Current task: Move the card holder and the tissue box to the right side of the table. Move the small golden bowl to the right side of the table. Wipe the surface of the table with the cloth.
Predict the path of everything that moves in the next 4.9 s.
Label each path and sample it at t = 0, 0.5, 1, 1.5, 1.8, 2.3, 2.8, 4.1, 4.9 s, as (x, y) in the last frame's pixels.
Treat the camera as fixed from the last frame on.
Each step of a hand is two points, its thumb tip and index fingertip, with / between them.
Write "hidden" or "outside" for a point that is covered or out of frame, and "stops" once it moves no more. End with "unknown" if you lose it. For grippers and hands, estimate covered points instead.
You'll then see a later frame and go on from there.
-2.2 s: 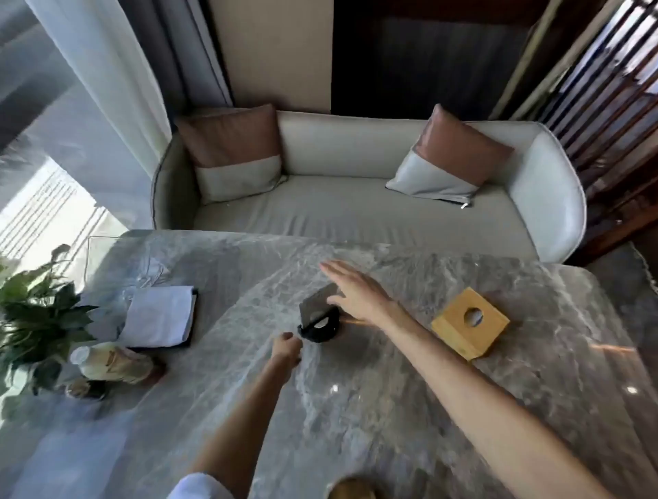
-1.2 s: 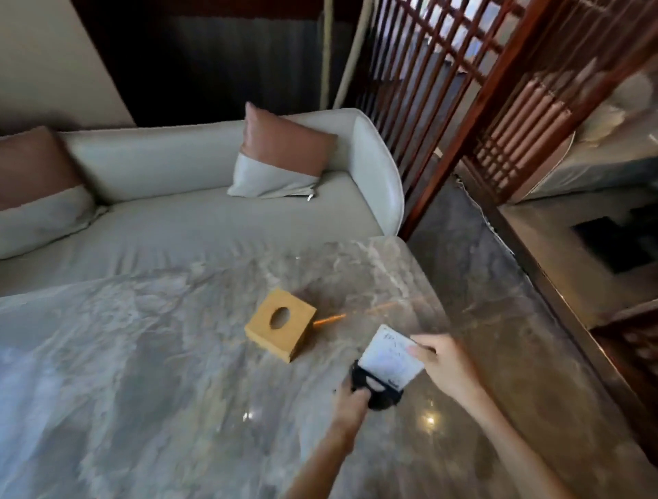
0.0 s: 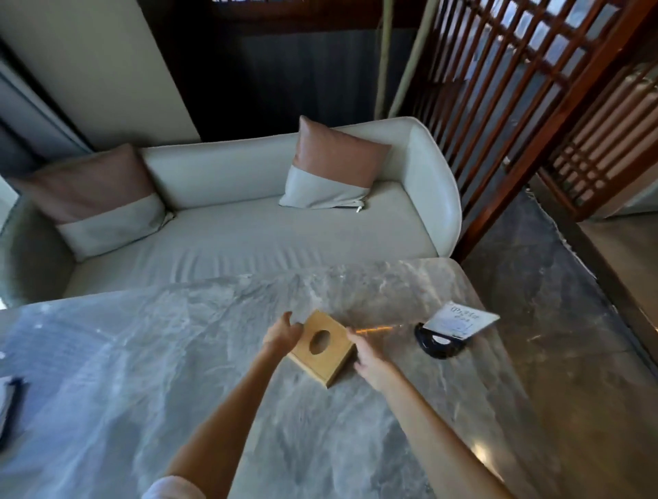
yellow wooden tissue box: (322, 348) (439, 419) (473, 443) (478, 434) stops
left hand: (303, 329)/(296, 321) (414, 429)/(427, 421) (458, 440)/(432, 404) outside outside outside outside outside outside
right hand: (343, 332)/(351, 337) (469, 411)/(472, 407) (520, 437)/(533, 429) outside/(278, 487) outside outside outside outside outside

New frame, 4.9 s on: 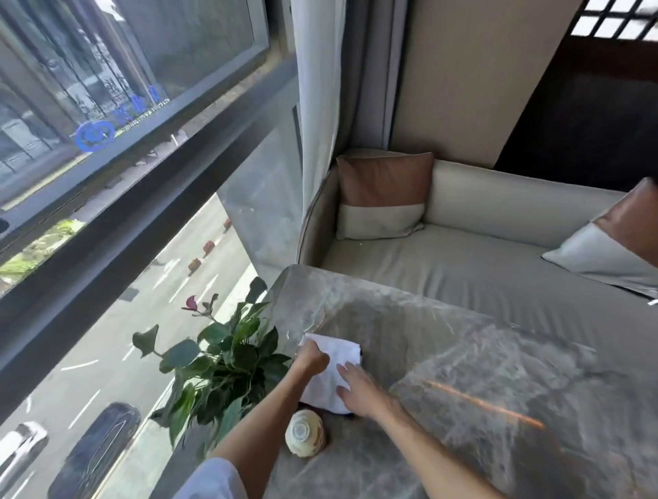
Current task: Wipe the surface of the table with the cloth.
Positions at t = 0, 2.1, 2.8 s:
white cloth: (331, 372) outside outside
left hand: (322, 358)/(313, 349) outside outside
right hand: (337, 385)/(342, 361) outside outside

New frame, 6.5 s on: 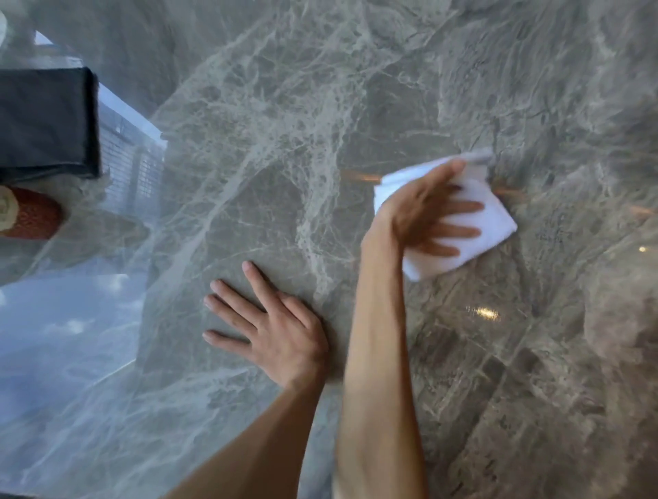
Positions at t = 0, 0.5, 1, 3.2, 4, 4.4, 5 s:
white cloth: hidden (454, 147) (467, 103) (454, 230) (511, 304) (455, 185) (471, 184)

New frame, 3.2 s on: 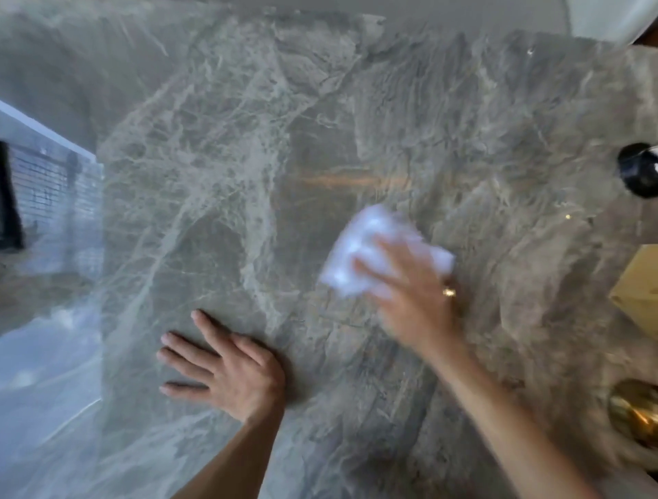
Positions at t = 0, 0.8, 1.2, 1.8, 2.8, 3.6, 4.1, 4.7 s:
white cloth: (380, 255) (438, 310) (371, 222) (384, 221) (447, 364) (398, 379) (405, 311) (320, 397)
left hand: (234, 342)/(193, 320) (237, 338)/(198, 316) (237, 340)/(196, 318) (238, 341)/(197, 319) (229, 340)/(192, 322) (234, 339)/(194, 318) (237, 342)/(193, 319) (255, 460)/(239, 421)
right hand: (367, 281)/(351, 245) (423, 337)/(408, 309) (378, 267)/(375, 246) (352, 246)/(365, 214) (440, 394)/(415, 368) (443, 405)/(417, 423) (431, 301)/(402, 291) (331, 434)/(302, 421)

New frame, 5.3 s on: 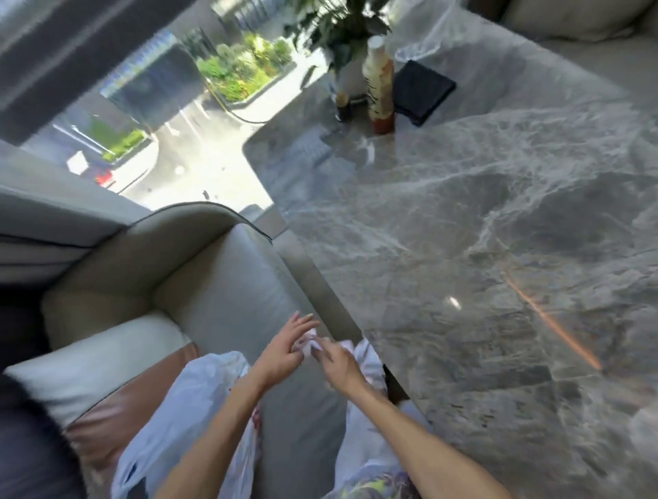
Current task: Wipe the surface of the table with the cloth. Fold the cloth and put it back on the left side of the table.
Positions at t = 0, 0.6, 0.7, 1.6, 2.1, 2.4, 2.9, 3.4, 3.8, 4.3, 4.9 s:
white cloth: (327, 348) (394, 296) (409, 270) (402, 127) (430, 46) (451, 41) (453, 43) (434, 42) (420, 88) (425, 98) (426, 95)
left hand: (300, 355)/(317, 327) (385, 253)/(387, 238) (409, 222)/(392, 211) (397, 50)/(388, 47) outside outside outside (400, 19)/(409, 28) (416, 44)/(423, 51) (407, 60)/(425, 44) (405, 83)/(438, 56)
right hand: (310, 350)/(308, 344) (479, 253)/(416, 264) (491, 242)/(440, 243) (464, 56)/(435, 79) (521, 7)/(526, 4) outside outside (441, 56)/(443, 53) (443, 79)/(448, 77) (450, 86)/(466, 72) (434, 89)/(463, 74)

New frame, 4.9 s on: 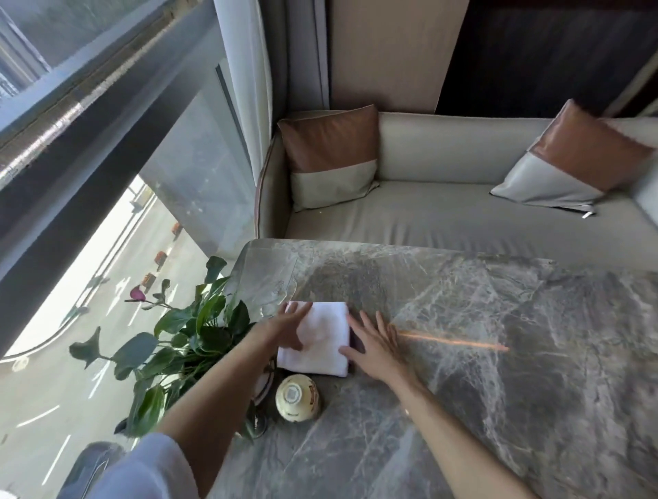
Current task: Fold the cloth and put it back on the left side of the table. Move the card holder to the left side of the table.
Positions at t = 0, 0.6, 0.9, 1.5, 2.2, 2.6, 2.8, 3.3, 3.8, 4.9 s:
left hand: (298, 349)/(307, 301) outside outside outside outside outside outside outside outside outside
right hand: (341, 347)/(350, 312) outside outside outside outside outside outside outside outside outside

